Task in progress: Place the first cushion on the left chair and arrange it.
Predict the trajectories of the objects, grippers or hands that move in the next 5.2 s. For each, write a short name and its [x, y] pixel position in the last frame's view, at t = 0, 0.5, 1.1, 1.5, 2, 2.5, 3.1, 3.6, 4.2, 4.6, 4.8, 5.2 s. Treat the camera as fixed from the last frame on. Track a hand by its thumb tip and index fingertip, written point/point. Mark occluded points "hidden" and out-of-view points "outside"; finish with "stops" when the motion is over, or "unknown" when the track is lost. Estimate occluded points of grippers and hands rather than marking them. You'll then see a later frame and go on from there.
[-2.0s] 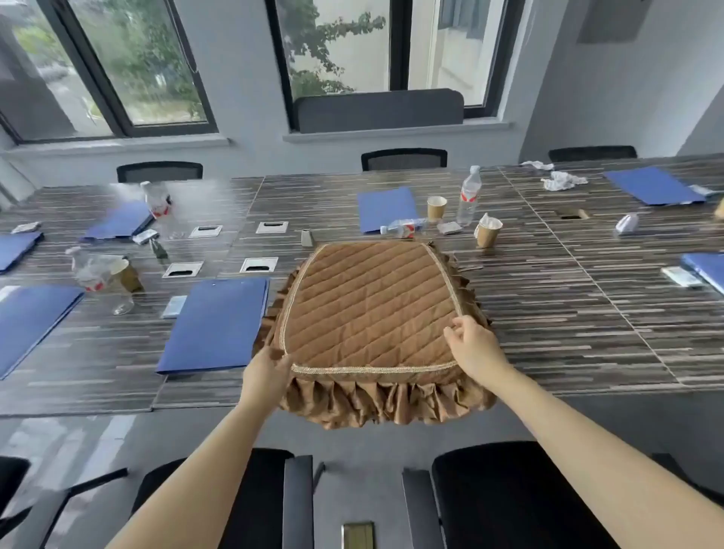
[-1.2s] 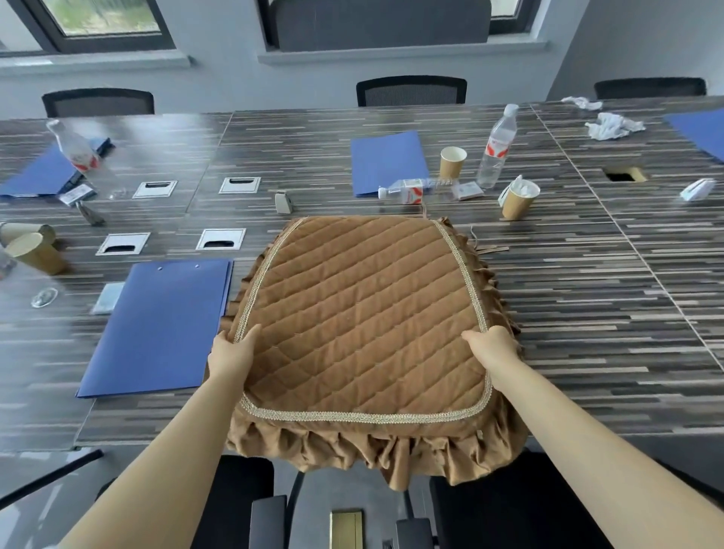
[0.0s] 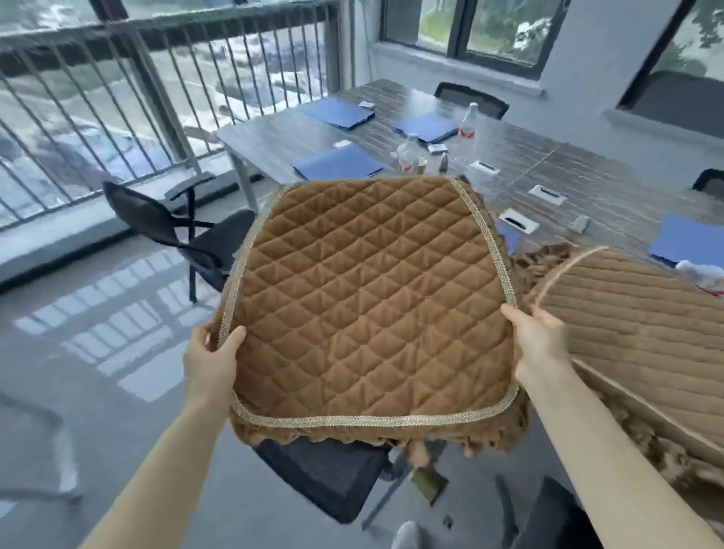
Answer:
brown quilted ruffled seat cushion: [371, 306] outside outside outside outside [93, 133] [158, 107] [138, 96] [142, 80] [176, 115] [193, 131] [206, 186]
left hand: [244, 323]/[233, 320] outside outside outside outside [36, 150]/[32, 147] [128, 135]/[131, 120] [153, 91]/[163, 86] [135, 74]/[136, 76] [151, 98]/[151, 89] [168, 125]/[166, 120] [183, 187]/[182, 186]
right hand: [499, 307]/[498, 304] [200, 357]/[204, 349] [106, 273]/[113, 270] [101, 214]/[100, 211] [97, 176]/[96, 172] [167, 143]/[164, 140] [189, 106]/[195, 103] [152, 77]/[157, 76] [198, 165]/[216, 180] [213, 156]/[228, 154] [222, 164]/[236, 162] [230, 209]/[238, 209]

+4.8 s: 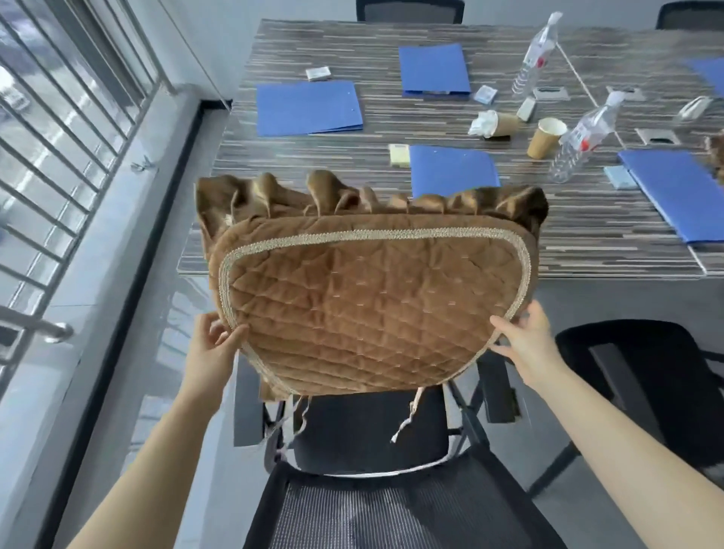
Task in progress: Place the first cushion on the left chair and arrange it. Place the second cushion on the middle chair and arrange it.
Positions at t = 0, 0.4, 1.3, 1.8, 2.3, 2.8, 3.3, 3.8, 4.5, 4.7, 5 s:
brown quilted ruffled seat cushion: [373, 303] [387, 377] [365, 397] [363, 399] [361, 395] [359, 393] [359, 392] [355, 387] [322, 336] stops
left hand: [248, 330]/[236, 323] [289, 391]/[283, 391] [303, 402]/[292, 398] [300, 403]/[287, 390] [312, 407]/[287, 387] [347, 375]/[342, 349] [332, 370]/[310, 354] [351, 397]/[331, 372] [515, 454]/[522, 446] outside outside
right hand: [493, 319]/[504, 296] [479, 363]/[482, 353] [438, 376]/[452, 368] [431, 379]/[444, 362] [425, 377]/[445, 368] [395, 361]/[395, 336] [401, 365]/[408, 342] [391, 392]/[405, 366] [588, 487]/[589, 448] outside outside

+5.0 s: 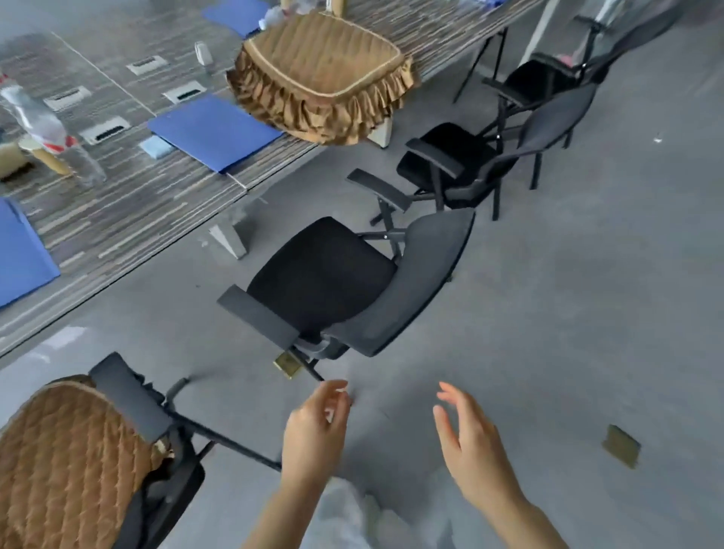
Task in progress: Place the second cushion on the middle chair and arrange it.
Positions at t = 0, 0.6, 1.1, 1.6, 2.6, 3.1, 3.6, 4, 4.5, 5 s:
brown quilted ruffled seat cushion: [322, 59] [322, 59] [322, 59] [322, 59] [335, 61] [340, 51] [383, 57] [408, 77] [399, 123] [363, 190]
left hand: [342, 396]/[350, 387] [407, 220]/[413, 214] [452, 154]/[451, 152] [444, 103]/[437, 104] [331, 80]/[315, 97] [327, 53]/[313, 55] [382, 64]/[365, 64] [432, 115]/[410, 125] [414, 125]/[379, 98] [368, 150]/[377, 142]
right hand: [434, 405]/[434, 393] [502, 213]/[497, 208] [525, 131]/[515, 131] [509, 59]/[496, 64] [399, 46]/[405, 53] [399, 23]/[398, 20] outside outside [452, 27]/[436, 28] [366, 59]/[336, 27]

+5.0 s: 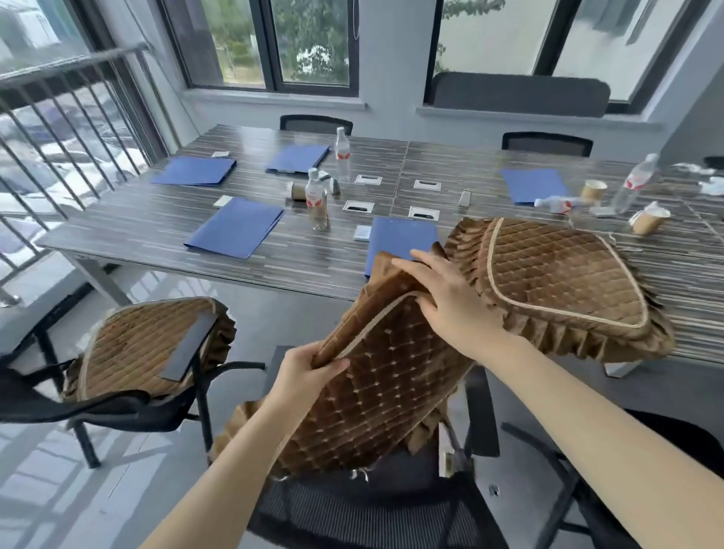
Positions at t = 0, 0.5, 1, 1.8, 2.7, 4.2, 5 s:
brown quilted ruffled seat cushion: [368, 385] [375, 347] [385, 321] [378, 389] [367, 405] stops
left hand: [347, 362]/[349, 364] [310, 333]/[306, 331] [280, 323]/[274, 296] [285, 388]/[287, 385] [310, 411]/[296, 408] [327, 390]/[322, 368] [342, 408]/[326, 391]
right hand: [423, 296]/[397, 259] [471, 355]/[493, 333] [489, 318]/[507, 304] [460, 395]/[471, 390] [430, 389]/[446, 379] [406, 399]/[408, 378] [395, 413]/[408, 395]

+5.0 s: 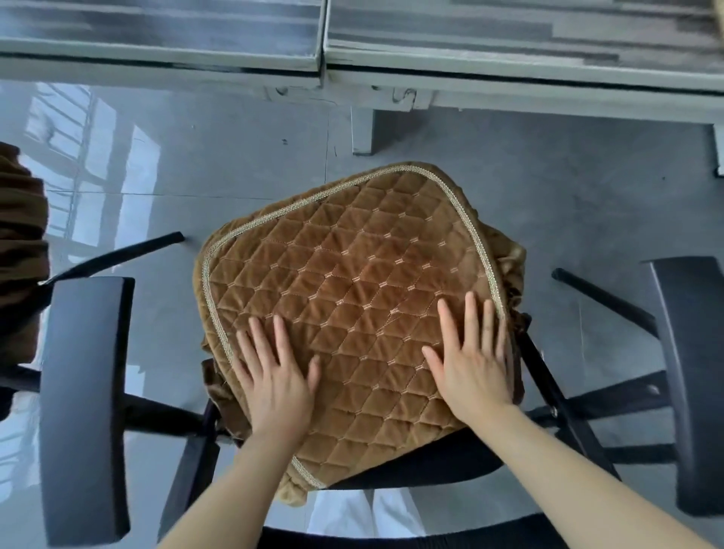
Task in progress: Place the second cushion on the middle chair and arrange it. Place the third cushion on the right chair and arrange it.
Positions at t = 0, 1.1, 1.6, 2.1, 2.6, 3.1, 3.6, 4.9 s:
brown quilted ruffled seat cushion: [356, 323] [327, 309] stops
left hand: [315, 353]/[274, 320] outside unknown
right hand: [430, 347]/[452, 303] outside unknown

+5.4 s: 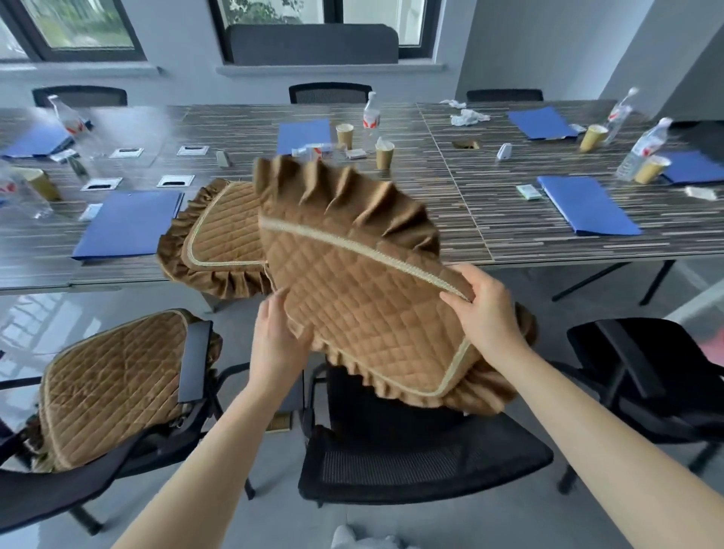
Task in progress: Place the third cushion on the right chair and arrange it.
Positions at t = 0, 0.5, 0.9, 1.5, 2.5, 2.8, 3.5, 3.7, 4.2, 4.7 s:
brown quilted ruffled seat cushion: [373, 300] [380, 343] [360, 310] [407, 274] [397, 353] [383, 346] [377, 362] [376, 364] [379, 359] [379, 358]
left hand: [311, 323]/[288, 288] [362, 313]/[356, 310] [323, 297]/[314, 305] [331, 248]/[327, 243] [332, 386]/[324, 393] [329, 375]/[320, 381] [321, 386]/[320, 384] [331, 403]/[331, 413] [335, 401]/[330, 413] [354, 380]/[345, 366]
right hand: [440, 292]/[439, 270] [421, 290]/[404, 263] [449, 317]/[455, 288] [499, 298]/[514, 271] [470, 334]/[477, 322] [443, 322]/[449, 308] [440, 350]/[452, 349] [443, 358]/[456, 370] [458, 362]/[457, 356] [408, 353]/[403, 335]

